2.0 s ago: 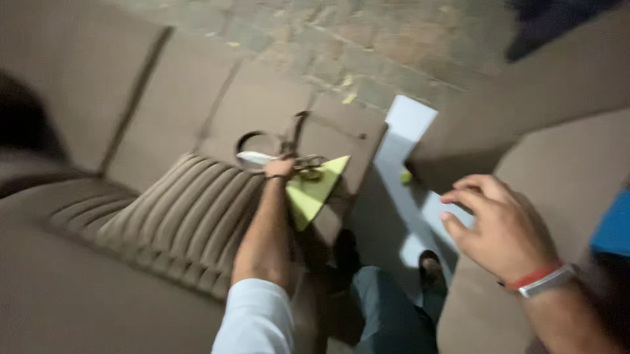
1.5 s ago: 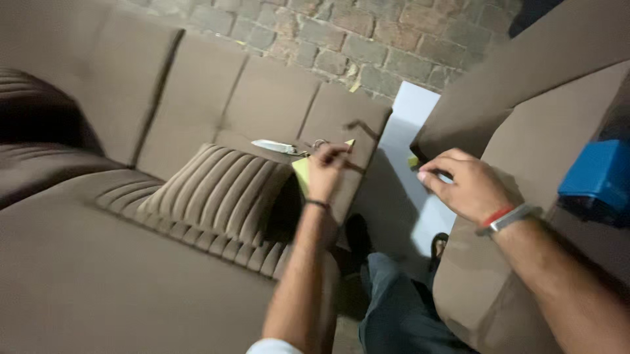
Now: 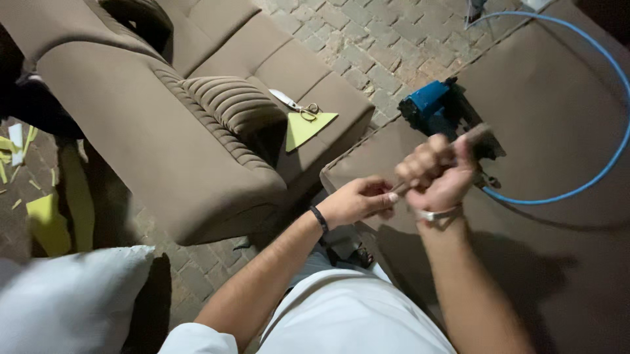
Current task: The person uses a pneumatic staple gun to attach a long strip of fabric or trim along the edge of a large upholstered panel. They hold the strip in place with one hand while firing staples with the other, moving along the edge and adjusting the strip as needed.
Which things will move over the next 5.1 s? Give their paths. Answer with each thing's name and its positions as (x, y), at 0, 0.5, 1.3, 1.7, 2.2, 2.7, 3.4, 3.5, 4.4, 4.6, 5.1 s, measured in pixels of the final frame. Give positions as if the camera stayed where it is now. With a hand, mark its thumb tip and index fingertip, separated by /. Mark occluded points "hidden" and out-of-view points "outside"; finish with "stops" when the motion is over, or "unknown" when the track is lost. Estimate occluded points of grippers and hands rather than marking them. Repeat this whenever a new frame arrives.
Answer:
blue pneumatic staple gun: (440, 113) (440, 113) (440, 113) (440, 113) (429, 118) (356, 231) (314, 234) (316, 234) (316, 220) (315, 226) (307, 230)
long brown fabric trim strip: (433, 165) (336, 167) (297, 177) (310, 163) (315, 185) (317, 206) (313, 204) (315, 204) (309, 195) stops
left hand: (396, 197)/(396, 199) (280, 135)/(282, 125) (275, 147)/(292, 141) (320, 143)/(329, 150) (315, 179)/(315, 188) (317, 202)/(316, 206) (313, 203)/(315, 208) (313, 205)/(312, 209) (307, 203)/(309, 203) stops
right hand: (473, 134)/(446, 168) (418, 155)/(414, 160) (340, 132)/(318, 148) (310, 166)/(306, 156) (408, 140)/(449, 108) (329, 234)/(336, 240) (290, 229)/(301, 220) (292, 231)/(303, 222) (286, 222)/(296, 216) (286, 224)/(300, 213) (278, 229)/(294, 218)

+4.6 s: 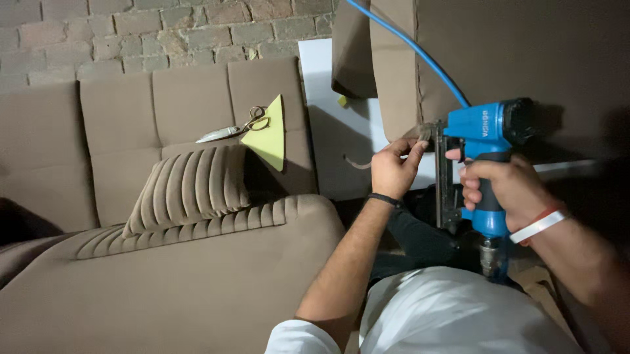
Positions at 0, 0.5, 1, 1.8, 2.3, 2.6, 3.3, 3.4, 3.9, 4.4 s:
blue pneumatic staple gun: (480, 146) (468, 157) (464, 164) (465, 168) (509, 136) (541, 90) outside outside outside outside
long brown fabric trim strip: (416, 136) (416, 136) (419, 137) (418, 137) (410, 134) (398, 119) (423, 35) (420, 28) (400, 13) (372, 40)
left hand: (423, 144)/(417, 143) (422, 145)/(415, 146) (423, 146)/(416, 145) (419, 146)/(414, 145) (415, 139)/(411, 150) (398, 103)/(399, 113) outside outside outside outside
right hand: (466, 173)/(449, 154) (454, 188)/(442, 166) (444, 194)/(436, 172) (435, 194)/(433, 173) (498, 165)/(505, 140) (517, 119)/(506, 69) (522, 19)/outside (527, 14)/outside (503, 34)/(508, 34) outside

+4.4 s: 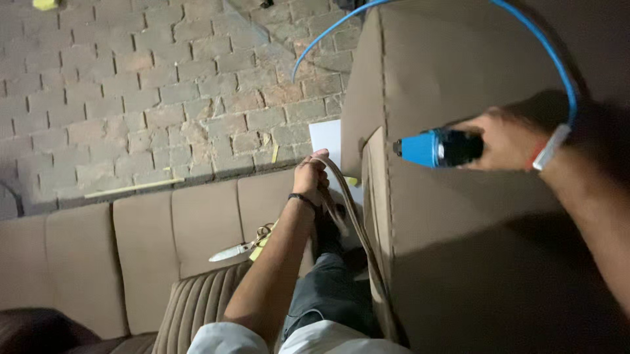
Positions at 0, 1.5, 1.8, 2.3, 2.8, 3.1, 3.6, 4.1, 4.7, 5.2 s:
blue pneumatic staple gun: (439, 148) (429, 115) outside outside outside outside (68, 15) (49, 21) (81, 12) outside
long brown fabric trim strip: (360, 234) (362, 211) (355, 132) hidden hidden hidden (236, 227) (213, 223) (218, 135) (246, 97)
left hand: (321, 155)/(325, 153) (346, 143)/(357, 139) (340, 82)/(349, 79) outside outside (132, 86)/(147, 111) (196, 209)/(235, 218) (197, 212)/(188, 207) (235, 60)/(224, 54) (255, 22)/(249, 14)
right hand: (463, 169)/(447, 136) (449, 140)/(450, 118) (440, 20)/outside outside outside outside outside outside outside/(95, 1) outside

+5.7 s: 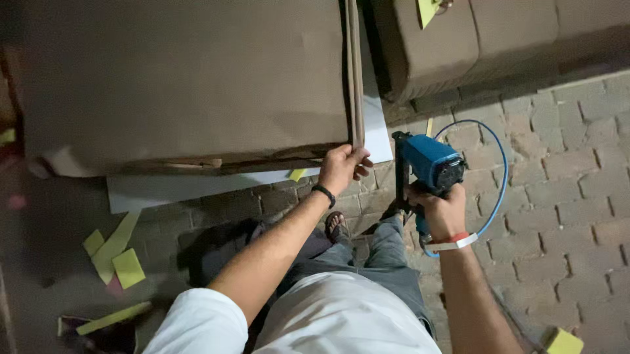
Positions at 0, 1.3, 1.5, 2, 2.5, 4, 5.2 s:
blue pneumatic staple gun: (428, 171) (368, 171) (368, 166) (371, 175) (361, 170) (477, 114) outside
long brown fabric trim strip: (353, 69) (355, 72) (356, 69) (353, 50) (352, 49) outside outside
left hand: (363, 151)/(368, 157) (353, 149)/(352, 153) (353, 147)/(352, 145) (363, 108)/(375, 91) (359, 108)/(371, 91) (339, 105)/(331, 64) outside
right hand: (412, 194)/(414, 188) (358, 186)/(367, 190) (354, 180)/(362, 188) (352, 187)/(363, 177) (343, 182)/(352, 174) (455, 137)/(461, 137) outside

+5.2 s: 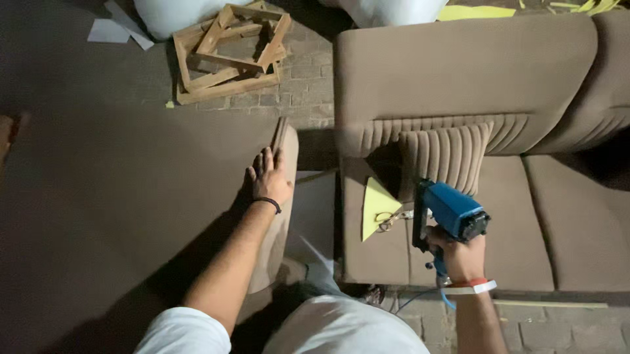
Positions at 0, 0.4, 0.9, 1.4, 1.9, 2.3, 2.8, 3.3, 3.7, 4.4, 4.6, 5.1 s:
blue pneumatic staple gun: (448, 216) (475, 204) (471, 200) (464, 200) (455, 211) (429, 184) (187, 191) (152, 229) (175, 221) (174, 230) (175, 231) (190, 232)
long brown fabric trim strip: (279, 138) (265, 161) (265, 161) (265, 161) (265, 161) (265, 161) (265, 161) (189, 305) (202, 324) (198, 311) (197, 313) (198, 307)
left hand: (288, 183)/(278, 150) (352, 139)/(352, 118) (413, 121)/(432, 96) (435, 131)/(474, 103) (429, 122)/(462, 96) (423, 129)/(452, 106) (423, 126)/(442, 121) (223, 187)/(230, 197) (244, 210)/(253, 211) (235, 221)/(243, 224) stops
right hand: (432, 232)/(437, 221) (458, 218)/(460, 212) (441, 200)/(451, 205) (435, 190)/(449, 203) (428, 203)/(431, 208) (412, 176)/(416, 188) (185, 206)/(211, 205) (137, 209)/(139, 248) (169, 198)/(172, 226) (175, 214)/(169, 219) (177, 214)/(166, 219) (185, 214)/(184, 229)

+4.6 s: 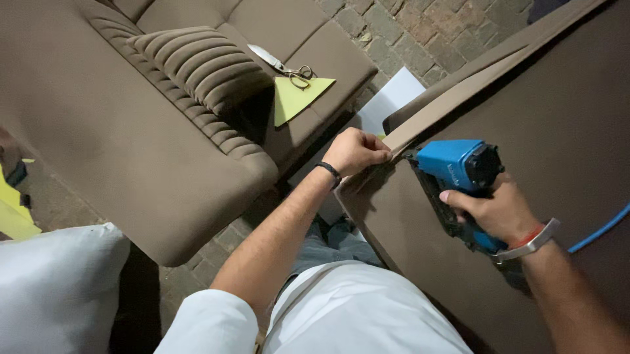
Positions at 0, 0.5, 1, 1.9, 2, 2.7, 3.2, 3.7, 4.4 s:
blue pneumatic staple gun: (457, 177) (440, 174) (439, 171) (415, 184) (416, 183) (432, 185) (492, 188) (495, 166) (481, 166)
long brown fabric trim strip: (487, 87) (480, 89) (480, 96) (460, 105) (458, 106) (458, 117) (529, 75) (504, 72) (492, 85)
left hand: (387, 156)/(386, 153) (385, 157)/(385, 151) (371, 178)/(372, 166) (365, 170)/(366, 162) (365, 169)/(366, 163) (365, 173)/(365, 165) (414, 135)/(409, 129) (409, 118)/(404, 118) (414, 141)/(412, 133)
right hand: (442, 196)/(457, 200) (432, 195)/(442, 187) (428, 188)/(439, 184) (411, 208)/(426, 208) (411, 208)/(427, 211) (421, 208)/(440, 212) (484, 213)/(501, 225) (484, 185)/(494, 189) (473, 185)/(483, 188)

